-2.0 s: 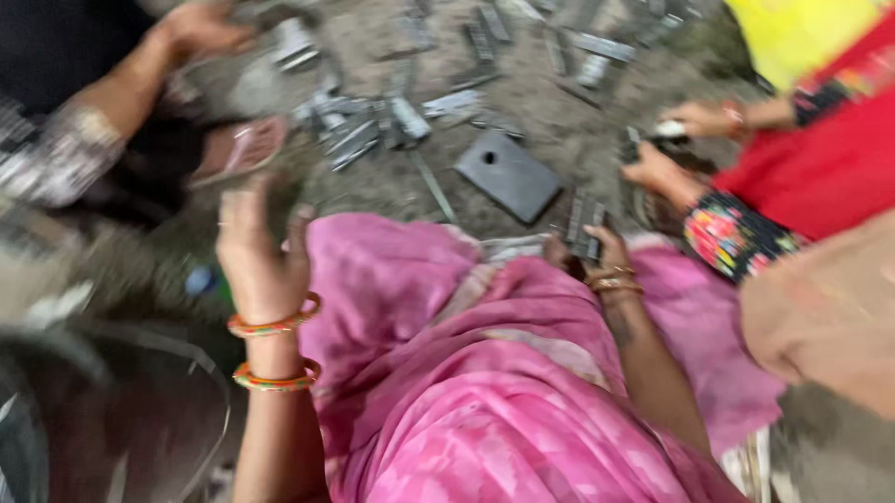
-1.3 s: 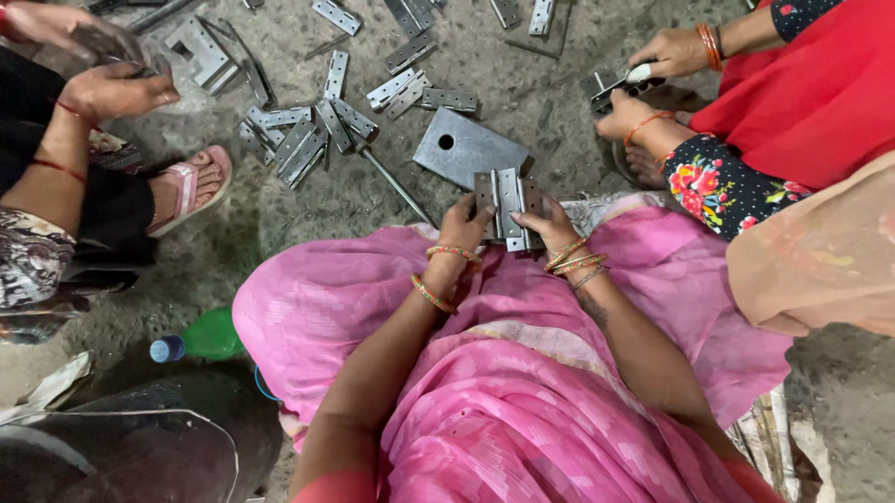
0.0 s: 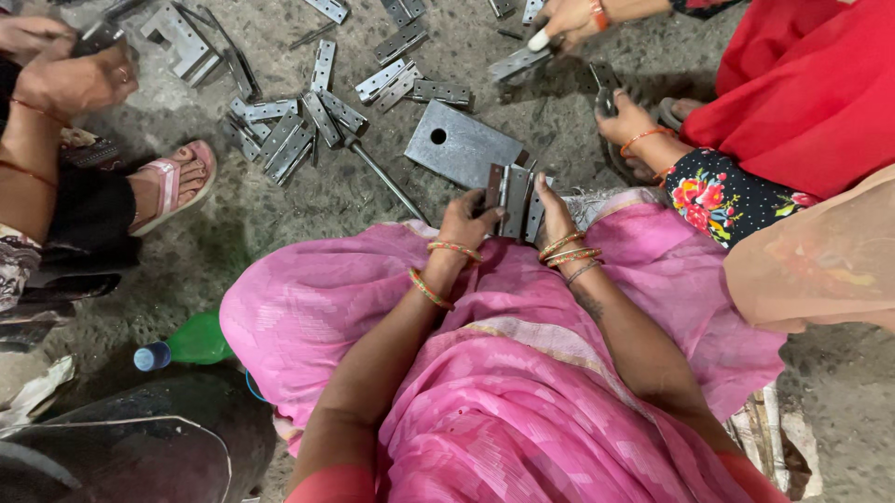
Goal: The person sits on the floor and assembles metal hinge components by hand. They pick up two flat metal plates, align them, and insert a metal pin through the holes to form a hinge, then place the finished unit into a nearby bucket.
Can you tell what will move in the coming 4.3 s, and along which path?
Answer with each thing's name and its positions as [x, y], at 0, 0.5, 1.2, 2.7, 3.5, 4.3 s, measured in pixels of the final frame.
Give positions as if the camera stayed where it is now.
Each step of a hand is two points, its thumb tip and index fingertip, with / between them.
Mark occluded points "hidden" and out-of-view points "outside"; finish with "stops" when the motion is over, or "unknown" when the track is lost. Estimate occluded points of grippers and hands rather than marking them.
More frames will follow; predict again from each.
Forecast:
long steel bolt: [386, 179] [386, 179] [386, 179] [376, 165] [431, 127] [463, 132]
stack of steel hinges: [517, 203] [518, 207] [490, 148] [481, 132] [482, 125] [488, 128]
left hand: [505, 208]/[503, 192] [509, 212]/[507, 195] [460, 174]/[442, 154] [405, 165]/[394, 169] [437, 144]/[430, 130] [452, 157]/[444, 142]
right hand: [541, 172]/[516, 180] [514, 184]/[511, 191] [474, 131]/[480, 123] [452, 131]/[459, 102] [457, 124]/[467, 96] [462, 132]/[471, 112]

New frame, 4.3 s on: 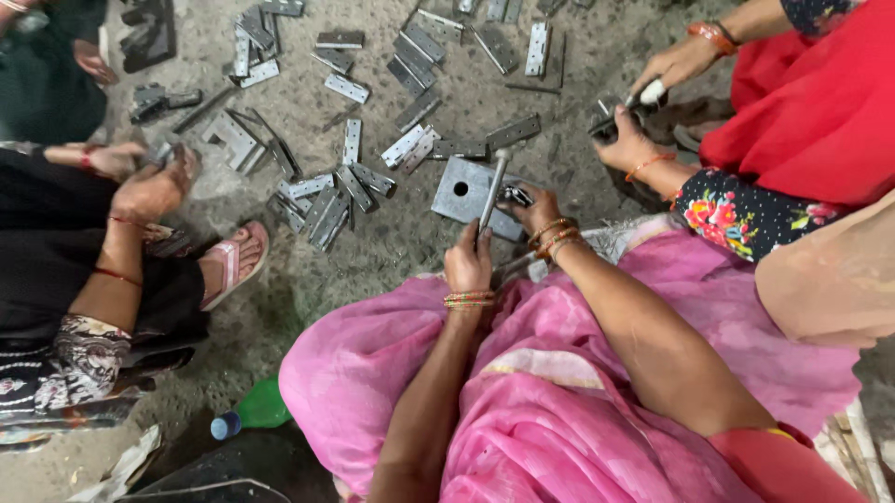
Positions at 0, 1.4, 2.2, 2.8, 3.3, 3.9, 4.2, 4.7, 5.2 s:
long steel bolt: [492, 193] [492, 181] [514, 183] [419, 224] [435, 212] [432, 210] [433, 226] stops
stack of steel hinges: [516, 194] [511, 192] [508, 193] [506, 189] [508, 186] [505, 195] [517, 198] [496, 224] [482, 298]
left hand: [486, 228]/[477, 215] [483, 224]/[475, 212] [495, 228]/[487, 210] [426, 227]/[431, 225] [457, 227]/[450, 226] [465, 223]/[452, 219] [464, 222]/[459, 216] [466, 242]/[442, 228] [493, 334]/[487, 304]
right hand: [492, 202]/[498, 183] [486, 198]/[489, 180] [494, 194]/[493, 177] [485, 194]/[488, 174] [487, 190]/[495, 166] [483, 190]/[489, 174] [501, 178]/[515, 195] [479, 205]/[483, 208] [474, 297]/[485, 283]

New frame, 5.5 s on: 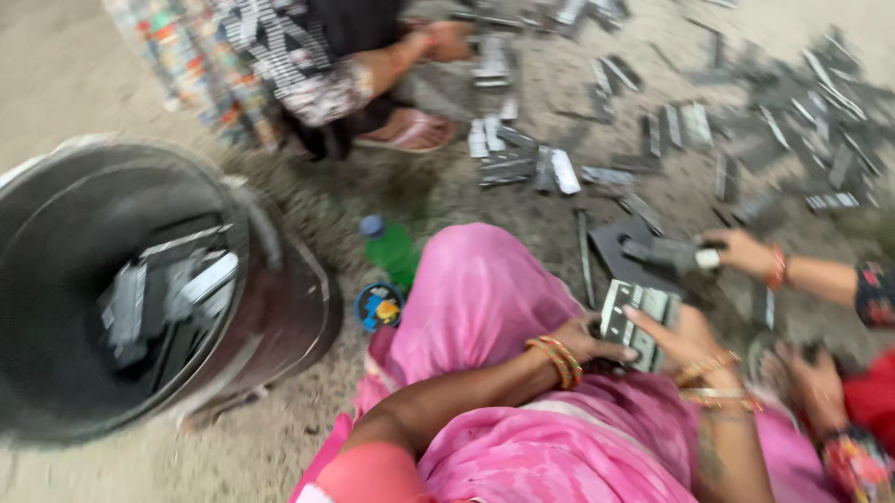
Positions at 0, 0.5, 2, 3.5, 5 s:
long steel bolt: [585, 256] [585, 256] [585, 256] [585, 256] [592, 239]
stack of steel hinges: [638, 324] [618, 273] hidden hidden hidden
silver steel hinge: [649, 259] [649, 259] [649, 259] [673, 270] [689, 246]
left hand: [631, 353]/[630, 327] [615, 312]/[613, 274] [665, 268]/[663, 263] [675, 262]/[685, 252] [606, 278]/[589, 259]
right hand: [634, 313]/[632, 308] [673, 286]/[667, 253] [723, 361]/[721, 351] [761, 340]/[764, 335] [675, 240]/[714, 231]

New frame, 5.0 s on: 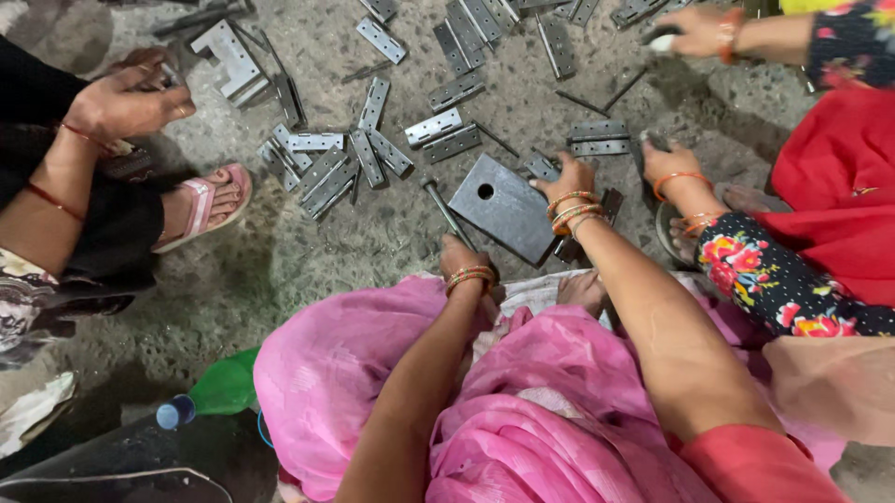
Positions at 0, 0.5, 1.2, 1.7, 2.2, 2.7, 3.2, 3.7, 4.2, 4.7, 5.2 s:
long steel bolt: [449, 215] [441, 210] [513, 178] [545, 30] [507, 90] [501, 185] [488, 133] [481, 171] [500, 214] [439, 184] [498, 200]
silver steel hinge: [543, 168] [528, 172] [539, 176] [535, 182] [533, 182] [530, 189] [537, 193] [516, 203] [527, 216] stops
left hand: [481, 253]/[455, 243] [459, 223]/[454, 231] [490, 198]/[486, 195] [518, 107]/[509, 73] [481, 140]/[477, 127] [475, 197]/[474, 188] [479, 177]/[475, 163] [477, 196]/[474, 188] [488, 235]/[474, 235] [473, 215]/[473, 213] [490, 228]/[475, 233]
right hand: [520, 179]/[553, 146] [516, 177]/[532, 146] [537, 173]/[539, 157] [537, 183]/[540, 166] [538, 184]/[541, 169] [536, 190]/[538, 177] [526, 200]/[542, 168] [515, 217]/[520, 191] [524, 217]/[533, 207] stops

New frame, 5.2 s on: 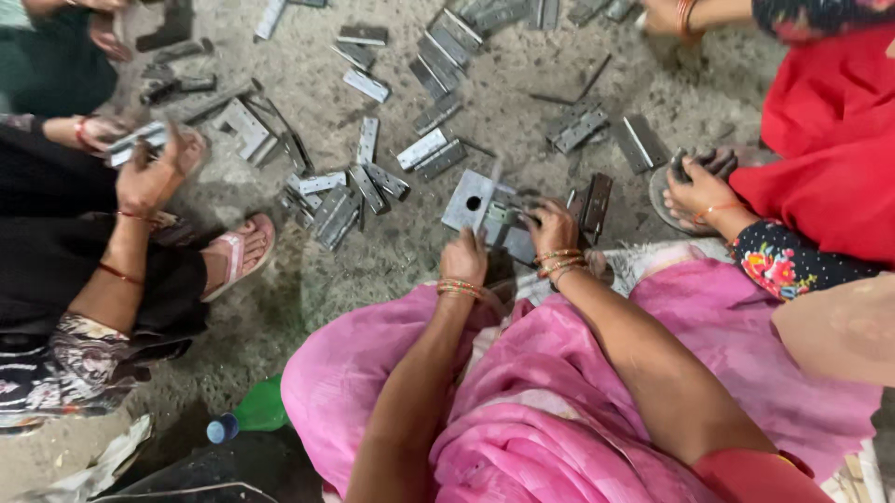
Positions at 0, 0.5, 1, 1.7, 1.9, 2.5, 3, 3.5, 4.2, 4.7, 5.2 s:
long steel bolt: [487, 198] [497, 217] [465, 179] [482, 223] [467, 230] [465, 240] [476, 197] [496, 208] [401, 249] [410, 270] [410, 270]
silver steel hinge: [512, 212] [514, 218] [529, 209] [539, 216] [532, 222] [502, 210] [516, 210] [518, 214] [504, 264] [526, 271] [440, 273]
left hand: [484, 226]/[472, 233] [485, 243]/[475, 247] [468, 218]/[460, 225] [469, 254]/[457, 262] [461, 258]/[450, 261] [459, 263]/[456, 265] [474, 250]/[462, 228] [485, 252]/[476, 229] [436, 263]/[438, 262] [506, 265]/[506, 253] [431, 291]/[440, 286]
right hand: [515, 211]/[522, 201] [515, 211]/[521, 205] [516, 211]/[541, 184] [535, 221]/[549, 206] [534, 218]/[542, 208] [494, 203]/[496, 180] [492, 206]/[506, 186] [495, 212]/[503, 200] [494, 238]/[532, 227] [528, 243]/[518, 250] [523, 216]/[510, 226]

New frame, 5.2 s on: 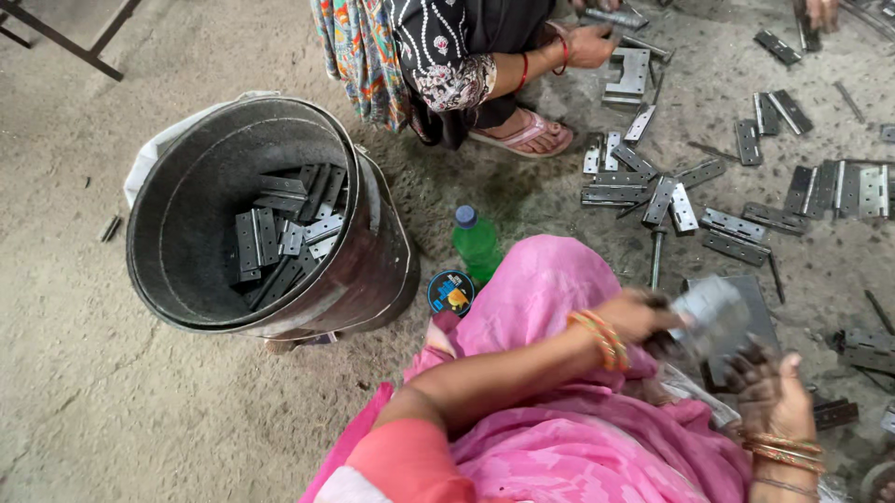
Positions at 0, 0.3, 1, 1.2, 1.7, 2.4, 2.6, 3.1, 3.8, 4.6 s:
long steel bolt: [656, 261] [656, 261] [656, 261] [676, 256] [666, 257] [664, 259] [661, 254] [672, 245] outside [787, 261]
silver steel hinge: [710, 316] [404, 150] hidden hidden hidden hidden hidden hidden hidden hidden
dark folded hinge: [813, 418] [813, 418] [813, 418] [813, 418] [823, 412] [818, 369] [795, 326] [783, 309] [782, 325] [798, 315]
left hand: [691, 317]/[688, 321] [437, 201]/[439, 186] [750, 230]/[753, 228] [704, 268]/[697, 267] [670, 291]/[652, 263] [678, 270]/[668, 272] [675, 262]/[670, 267] [684, 260]/[675, 252] [853, 272]/outside [748, 274]/[751, 266]
right hand: [795, 358]/[758, 350] [857, 398]/[825, 391] [867, 436]/[866, 438] [840, 431]/[842, 446] [803, 397]/[836, 421] [794, 365]/[841, 364] [775, 327]/[811, 313] [764, 309]/[797, 292] [777, 319]/[798, 307] [812, 312]/[820, 306]

